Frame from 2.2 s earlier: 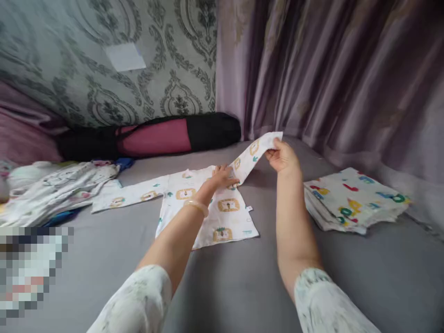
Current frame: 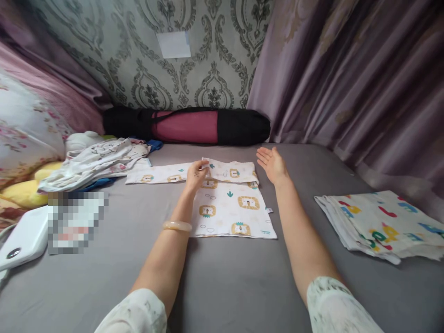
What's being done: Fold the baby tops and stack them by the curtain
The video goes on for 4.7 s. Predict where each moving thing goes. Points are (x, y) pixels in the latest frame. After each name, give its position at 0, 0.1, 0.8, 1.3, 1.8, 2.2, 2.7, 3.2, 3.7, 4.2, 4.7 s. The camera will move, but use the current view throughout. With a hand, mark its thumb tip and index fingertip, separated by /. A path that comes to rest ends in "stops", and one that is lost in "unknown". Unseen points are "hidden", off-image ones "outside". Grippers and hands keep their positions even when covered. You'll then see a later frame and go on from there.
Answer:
left hand: (207, 169)/(209, 163) (204, 168)/(206, 161) (203, 172)/(204, 166) (203, 174)/(206, 168) (202, 173)/(203, 171) (216, 172)/(216, 165) (215, 173)/(210, 167) (214, 174)/(206, 167) (215, 174)/(203, 166) (214, 171)/(205, 167) (167, 165)/(166, 167)
right hand: (275, 146)/(257, 146) (273, 147)/(256, 147) (239, 174)/(244, 165) (242, 174)/(246, 166) (243, 175)/(247, 166) (216, 176)/(216, 165) (224, 175)/(227, 165) (235, 173)/(244, 165) (241, 172)/(244, 164) (242, 172)/(246, 164) (199, 177)/(203, 168)

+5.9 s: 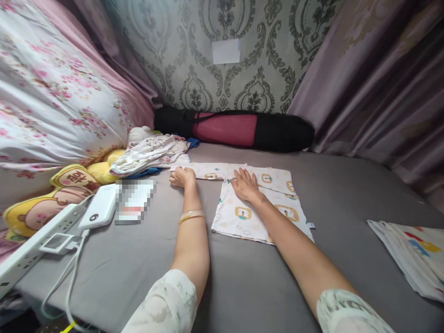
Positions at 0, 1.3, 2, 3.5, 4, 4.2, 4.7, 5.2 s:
left hand: (185, 170)/(182, 168) (214, 133)/(216, 127) (249, 146)/(247, 140) (234, 175)/(230, 170) (231, 173)/(228, 174) (229, 171)/(227, 173) (231, 174)/(227, 177) (233, 167)/(231, 164)

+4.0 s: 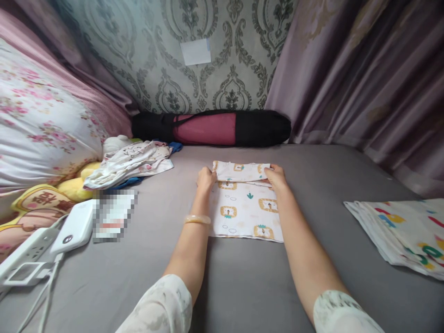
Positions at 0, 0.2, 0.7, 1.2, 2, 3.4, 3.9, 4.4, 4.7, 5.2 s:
left hand: (215, 173)/(213, 174) (213, 172)/(212, 173) (216, 174)/(211, 178) (216, 166)/(215, 164) (227, 170)/(222, 165) (218, 170)/(213, 165) (225, 167)/(219, 162) (230, 171)/(223, 165) (238, 183)/(233, 172) (237, 211)/(238, 198)
right hand: (263, 171)/(263, 164) (263, 171)/(263, 164) (263, 172)/(263, 168) (264, 169)/(265, 163) (235, 176)/(236, 167) (257, 172)/(261, 166) (259, 169)/(263, 164) (253, 172)/(256, 165) (249, 185)/(248, 176) (260, 214)/(256, 199)

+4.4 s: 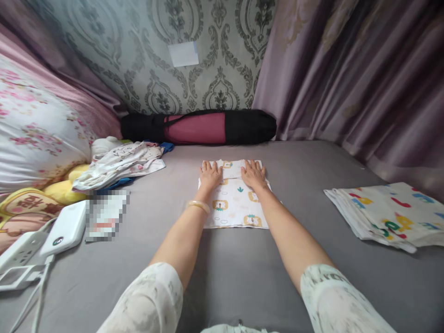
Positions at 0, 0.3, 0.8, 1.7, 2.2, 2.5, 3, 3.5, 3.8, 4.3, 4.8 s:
white lion-print baby top: (234, 191) (233, 191) (236, 192) (235, 195) (236, 195) (235, 191) (234, 181) (234, 176) stops
left hand: (221, 168)/(214, 163) (229, 178)/(224, 169) (228, 204)/(229, 192) (200, 226)/(200, 229) (194, 221)/(202, 220) (194, 204)/(196, 203) (198, 175)/(200, 176) (201, 167)/(203, 168) (202, 164)/(203, 164) stops
right hand: (243, 168)/(246, 161) (239, 180)/(238, 171) (249, 205)/(246, 192) (279, 227)/(274, 230) (283, 224)/(270, 225) (279, 204)/(273, 205) (270, 175)/(267, 172) (264, 165)/(262, 163) (262, 163)/(260, 161) (262, 162)/(260, 161) (262, 161)/(265, 160)

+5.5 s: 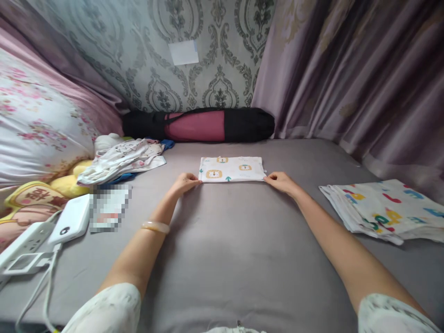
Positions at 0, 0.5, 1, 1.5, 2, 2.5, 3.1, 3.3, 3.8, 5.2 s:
left hand: (203, 182)/(197, 184) (199, 181)/(197, 182) (227, 167)/(227, 159) (227, 167)/(225, 160) (220, 165)/(213, 160) (211, 165)/(207, 160) (218, 161)/(213, 156) (221, 166)/(214, 160) (224, 165)/(219, 158) (226, 163)/(228, 159)
right hand: (264, 179)/(266, 183) (265, 180)/(266, 184) (230, 166)/(227, 159) (229, 168)/(227, 161) (239, 166)/(240, 159) (250, 164)/(255, 159) (246, 162)/(249, 155) (244, 166)/(248, 160) (243, 164)/(245, 157) (233, 165)/(233, 159)

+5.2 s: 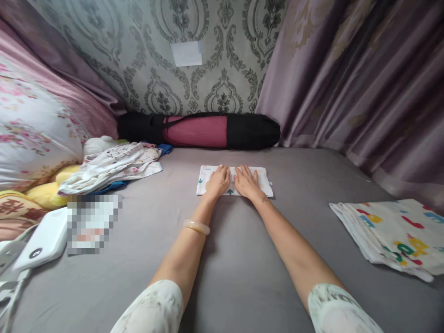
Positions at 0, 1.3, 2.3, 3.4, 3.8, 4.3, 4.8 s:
left hand: (228, 173)/(230, 168) (195, 167)/(193, 167) (188, 167)/(187, 167) (192, 166)/(191, 166) (199, 165)/(198, 164) (213, 167)/(214, 166) (221, 178)/(225, 173)
right hand: (236, 176)/(235, 169) (216, 176)/(219, 169) (200, 176)/(202, 169) (203, 177)/(206, 170) (222, 179)/(225, 170) (229, 173)/(230, 166) (235, 173)/(237, 168)

